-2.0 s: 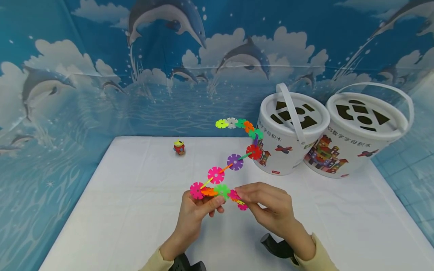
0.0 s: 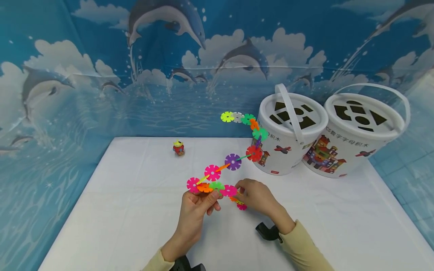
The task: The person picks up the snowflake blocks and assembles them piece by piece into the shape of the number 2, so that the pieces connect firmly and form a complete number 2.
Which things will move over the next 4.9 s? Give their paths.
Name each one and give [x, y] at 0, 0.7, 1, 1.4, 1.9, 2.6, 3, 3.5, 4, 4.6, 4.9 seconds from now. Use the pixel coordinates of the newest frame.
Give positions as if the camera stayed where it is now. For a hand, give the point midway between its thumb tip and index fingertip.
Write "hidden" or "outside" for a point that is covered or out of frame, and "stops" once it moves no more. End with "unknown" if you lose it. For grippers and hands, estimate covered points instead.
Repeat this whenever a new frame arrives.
orange snowflake block: [235, 199] [235, 198] [235, 196] [233, 196] [234, 196] [235, 198] [235, 194] [239, 183] [241, 188] [241, 193] [241, 194]
right hand: [241, 196] [239, 198] [239, 196] [239, 195] [239, 197] [240, 199] [240, 193] [246, 182] [248, 187] [249, 192] [248, 194]

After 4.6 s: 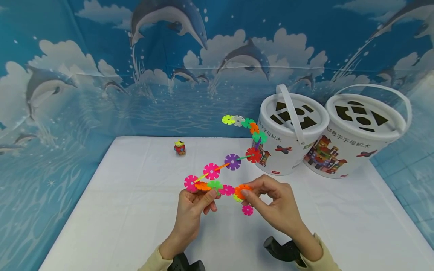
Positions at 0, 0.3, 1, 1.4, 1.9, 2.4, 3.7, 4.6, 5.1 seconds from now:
multicolored snowflake block chain: [222, 166] [225, 168] [224, 169] [225, 167] [221, 171] [217, 173] [203, 165] stops
pink snowflake block: [227, 190] [229, 192] [229, 193] [229, 192] [225, 195] [222, 197] [207, 188] stops
orange snowflake block: [242, 192] [242, 193] [240, 193] [241, 193] [237, 196] [232, 198] [219, 188] stops
yellow snowflake block: [238, 199] hidden hidden hidden hidden hidden [239, 197] [235, 189] [236, 191]
left hand: [223, 190] [225, 192] [226, 192] [226, 192] [234, 195] [237, 196] [225, 192] stops
right hand: [250, 191] [249, 193] [247, 193] [249, 194] [245, 195] [242, 196] [242, 199] [242, 189] [245, 194]

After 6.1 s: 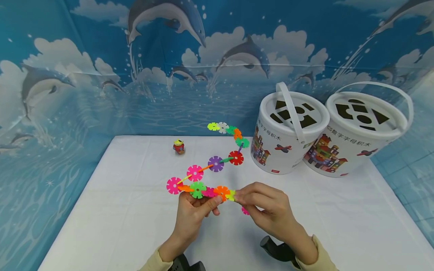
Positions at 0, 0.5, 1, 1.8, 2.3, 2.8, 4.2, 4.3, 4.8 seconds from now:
multicolored snowflake block chain: [206, 168] [207, 169] [207, 169] [199, 165] [196, 163] stops
pink snowflake block: [210, 193] [210, 191] [211, 191] [204, 188] [201, 187] stops
orange snowflake block: [222, 194] [222, 192] [223, 192] [215, 188] stops
yellow snowflake block: [231, 196] [232, 194] [233, 193] [228, 190] stops
pink snowflake block: [245, 210] [245, 210] [245, 210] [245, 210] [245, 210] [247, 210] [242, 184] [241, 186] [240, 191]
left hand: [227, 195] [229, 194] [229, 192] [224, 190] stops
right hand: [244, 202] [244, 200] [244, 200] [243, 189] [249, 204] [253, 210] [250, 181] [250, 182] [250, 187]

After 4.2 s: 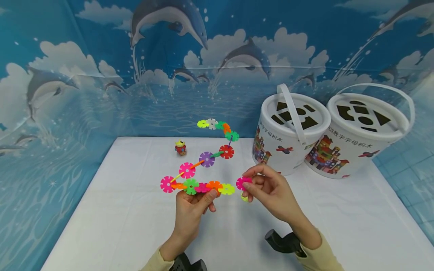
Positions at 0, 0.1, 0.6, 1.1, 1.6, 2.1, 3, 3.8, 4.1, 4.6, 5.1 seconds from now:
pink snowflake block: [202, 188] [202, 188] [202, 188] [204, 189] [205, 192] [205, 192] [207, 189] [200, 193] [198, 192] [194, 187] [191, 186]
orange snowflake block: [214, 188] [214, 188] [214, 188] [216, 190] [217, 193] [217, 193] [219, 189] [211, 193] [209, 192] [205, 188] [203, 187]
yellow snowflake block: [227, 189] [227, 189] [227, 190] [229, 192] [229, 195] [229, 196] [230, 191] [223, 195] [221, 194] [217, 191] [214, 189]
pink snowflake block: [243, 183] [243, 185] [242, 190] [242, 191] [240, 196] [237, 196] [241, 191] [233, 193] [230, 192] [227, 190] [224, 189]
left hand: [223, 189] [222, 189] [222, 189] [224, 192] [226, 194] [226, 194] [227, 191] [236, 198] [235, 196] [232, 195] [229, 193]
right hand: [252, 181] [251, 182] [251, 188] [250, 193] [249, 198] [248, 198] [251, 188] [242, 192] [240, 192] [243, 184] [242, 194]

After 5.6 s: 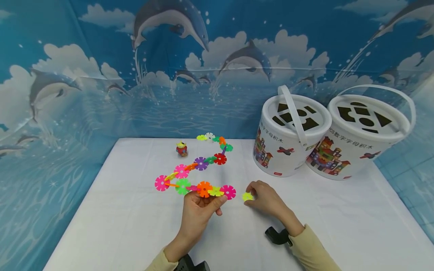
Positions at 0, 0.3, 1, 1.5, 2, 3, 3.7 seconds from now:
yellow snowflake block: [248, 197] [248, 201] [242, 189] [243, 188] [242, 193] [243, 201] [241, 199]
right hand: [252, 198] [253, 202] [248, 189] [252, 185] [252, 197] [255, 209] [248, 203]

